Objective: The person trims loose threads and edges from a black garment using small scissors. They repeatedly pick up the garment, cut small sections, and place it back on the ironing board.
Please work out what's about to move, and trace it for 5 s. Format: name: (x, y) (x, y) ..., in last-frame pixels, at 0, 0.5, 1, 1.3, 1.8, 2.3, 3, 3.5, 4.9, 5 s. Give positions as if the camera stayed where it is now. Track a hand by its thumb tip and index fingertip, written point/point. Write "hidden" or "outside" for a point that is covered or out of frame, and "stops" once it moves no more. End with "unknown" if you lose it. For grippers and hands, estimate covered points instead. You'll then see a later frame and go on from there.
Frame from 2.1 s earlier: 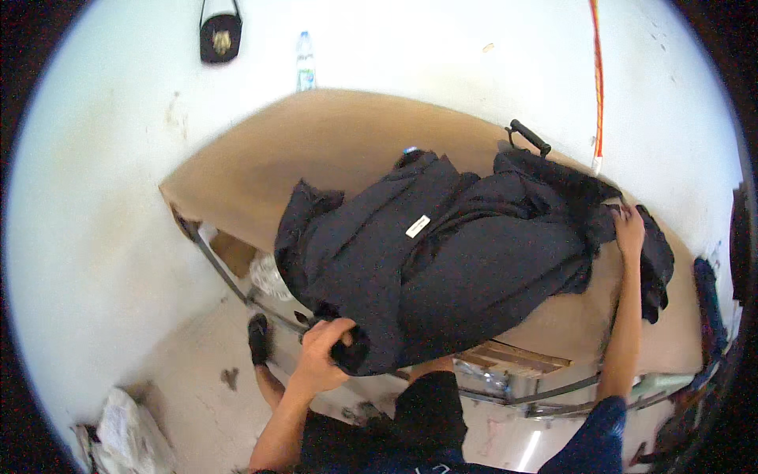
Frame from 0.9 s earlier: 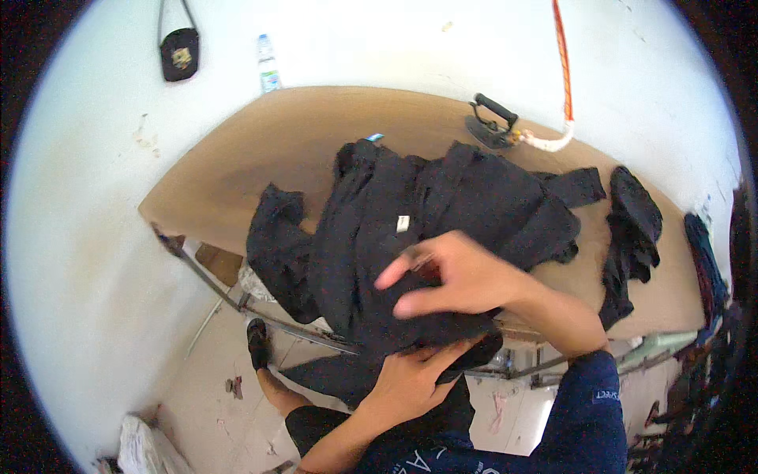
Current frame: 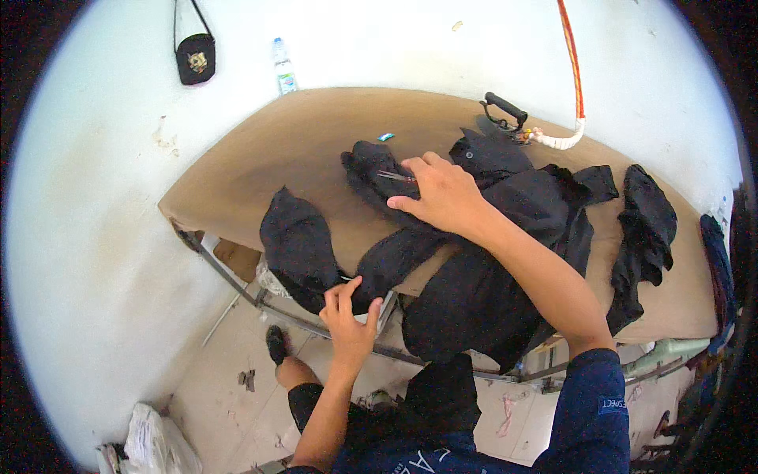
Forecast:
black long-sleeved shirt: (480, 261) (472, 254) (492, 255) (515, 246) (518, 243) (507, 240) (495, 241) (481, 239) (442, 242) (440, 242)
small red-handled scissors: (402, 178) (518, 91) hidden hidden hidden (545, 201) hidden hidden (377, 282) (379, 290)
left hand: (376, 300)/(358, 279) (296, 300)/(294, 297) (401, 281)/(385, 244) (450, 346)/(442, 334) (455, 179)/(442, 166) (424, 219)/(394, 178) (294, 282)/(311, 271) (293, 284)/(314, 266) (326, 353)/(311, 328) (314, 342)/(305, 325)
right hand: (397, 198)/(413, 171) (504, 98)/(492, 98) (535, 175)/(526, 177) (601, 174)/(589, 167) (579, 181)/(560, 170) (515, 216)/(515, 201) (575, 185)/(594, 190) (507, 178)/(499, 163) (362, 307)/(362, 300) (361, 310)/(359, 300)

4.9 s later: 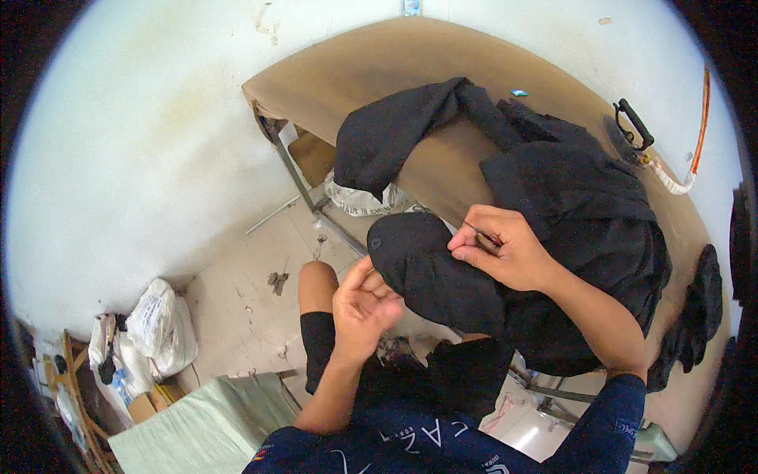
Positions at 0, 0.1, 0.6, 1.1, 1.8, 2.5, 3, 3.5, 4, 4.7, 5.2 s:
small red-handled scissors: (483, 237) (483, 246) (460, 266) (462, 269) (459, 277) (494, 230) (495, 230) (485, 236) (491, 225) (491, 230) (481, 265)
left hand: (401, 295)/(392, 260) (391, 277)/(386, 255) (424, 283)/(427, 280) (433, 281)/(434, 281) (431, 287)/(430, 280) (422, 274)/(386, 221) (392, 250)/(403, 246) (364, 237)/(378, 234) (385, 253)/(368, 236) (443, 273)/(437, 258) (437, 279)/(427, 265)
right hand: (457, 258)/(459, 250) (455, 261)/(457, 249) (466, 282)/(457, 252) (466, 280)/(461, 254) (461, 289)/(463, 265) (464, 248)/(457, 247) (460, 254)/(474, 230) (464, 268)/(461, 259) (464, 249)/(463, 246) (460, 259)/(461, 251) (448, 274)/(459, 263)

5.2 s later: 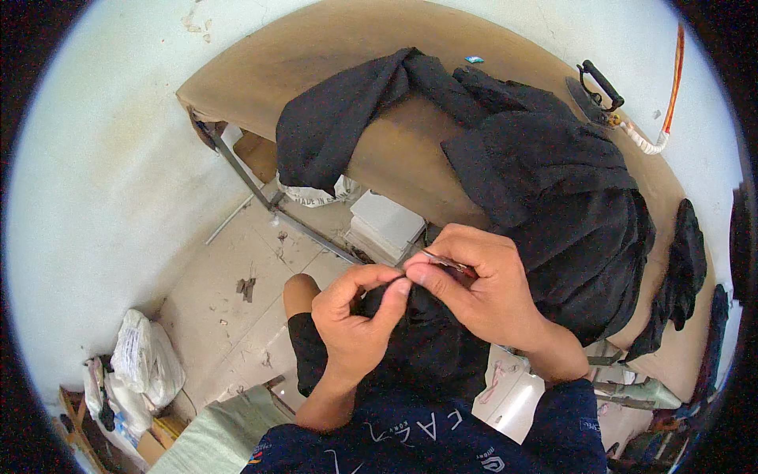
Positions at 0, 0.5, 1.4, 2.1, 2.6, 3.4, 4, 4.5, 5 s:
black long-sleeved shirt: (547, 201) (551, 209) (548, 210) (547, 213) (547, 217) (549, 214) (545, 212) (553, 216) (553, 216)
small red-handled scissors: (451, 263) (455, 249) (445, 286) (458, 330) (505, 272) (519, 283) (531, 282) (453, 324) (456, 318)
left hand: (403, 282)/(389, 268) (416, 292)/(405, 283) (410, 294)/(398, 285) (395, 282)/(382, 279) (400, 287)/(370, 242) (422, 284)/(426, 269) (394, 275)/(404, 279) (423, 305)/(429, 304) (415, 310)/(425, 312)
right hand: (414, 279)/(425, 263) (427, 261)/(430, 253) (437, 294)/(434, 272) (429, 341)/(455, 286) (466, 301)/(471, 270) (469, 293)/(476, 284) (507, 279)/(523, 249) (469, 317)/(442, 343) (470, 314)/(447, 344)

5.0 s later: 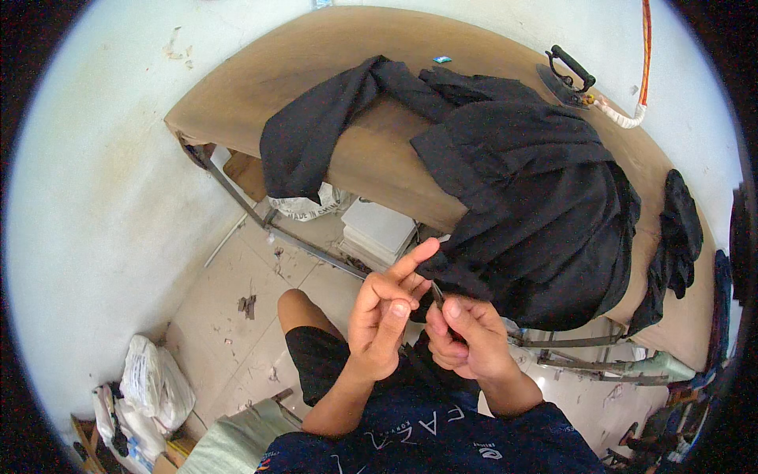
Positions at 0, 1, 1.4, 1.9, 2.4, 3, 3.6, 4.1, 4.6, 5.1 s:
small red-handled scissors: (442, 305) (498, 266) (484, 280) (464, 286) (460, 287) (474, 287) (481, 258) (495, 300) (435, 361) (456, 323)
left hand: (400, 299)/(410, 301) (421, 301)/(397, 246) (435, 286)/(426, 282) (427, 281)/(417, 275) (417, 287)/(417, 270) (403, 285)/(404, 267) (383, 268)/(396, 278) (422, 292)/(408, 271) (401, 295)/(408, 272) (407, 296)/(403, 288)
right hand: (455, 299)/(437, 331) (471, 274)/(466, 271) (453, 281)/(455, 266) (448, 292)/(458, 268) (444, 292)/(456, 269) (456, 290)/(472, 272) (456, 268)/(456, 267) (453, 297)/(460, 290) (422, 348)/(415, 335) (428, 348)/(442, 295)

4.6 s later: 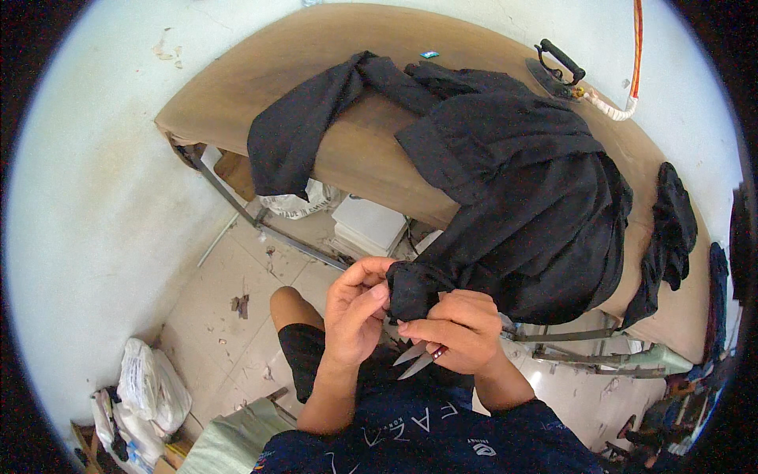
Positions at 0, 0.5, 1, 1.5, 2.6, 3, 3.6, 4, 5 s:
black long-sleeved shirt: (513, 190) (513, 191) (513, 189) (513, 187) (506, 189) (509, 190) (500, 200) (504, 193) (493, 188)
small red-handled scissors: (424, 355) (443, 316) (432, 284) (429, 282) (477, 261) (452, 326) (499, 316) (450, 338) (441, 282)
left hand: (387, 288)/(394, 266) (394, 290)/(390, 282) (404, 291)/(397, 290) (403, 291)/(397, 290) (380, 303)/(395, 275) (360, 286)/(346, 255) (343, 304)/(327, 298) (349, 306)/(334, 299) (340, 292)/(323, 258)
right hand: (411, 343)/(403, 329) (416, 342)/(428, 288) (424, 294)/(432, 270) (423, 290)/(431, 266) (448, 261)/(451, 247) (417, 314)/(429, 288) (467, 305)/(491, 299) (411, 328)/(413, 315) (398, 293)/(409, 266)

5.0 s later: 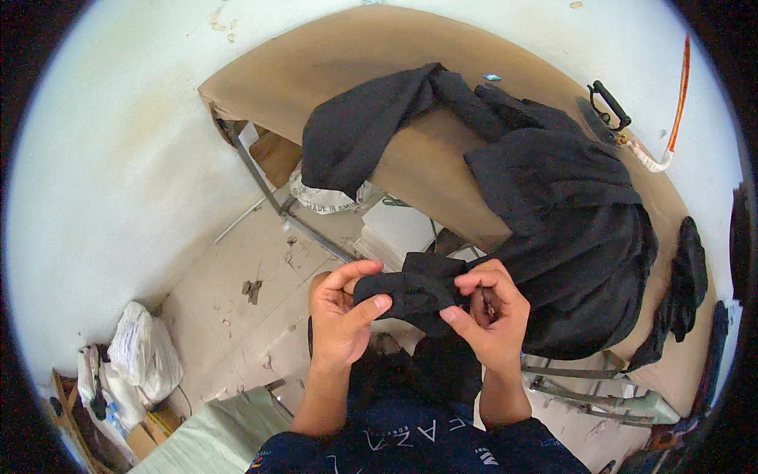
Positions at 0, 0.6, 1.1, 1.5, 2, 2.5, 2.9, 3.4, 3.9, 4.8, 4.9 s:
small red-handled scissors: (488, 305) (469, 351) (464, 358) (472, 342) (455, 323) (451, 316) (490, 290) (562, 244) (526, 264) (472, 310) (481, 295)
left hand: (386, 299)/(373, 262) (412, 298)/(403, 284) (385, 297)/(407, 288) (421, 331)/(413, 300) (431, 341)/(416, 308) (417, 332)/(406, 304) (417, 334)/(408, 304) (416, 332)/(408, 298) (430, 305)/(429, 283) (410, 306)/(399, 292) (407, 305)/(394, 295)
right hand: (444, 309)/(460, 284) (448, 325)/(456, 317) (448, 334)/(455, 326) (432, 347)/(449, 330) (410, 325)/(431, 299) (421, 306)/(425, 301) (455, 286)/(444, 287) (536, 234)/(521, 237) (511, 275)/(493, 290) (435, 300)/(441, 295) (446, 297)/(447, 297)

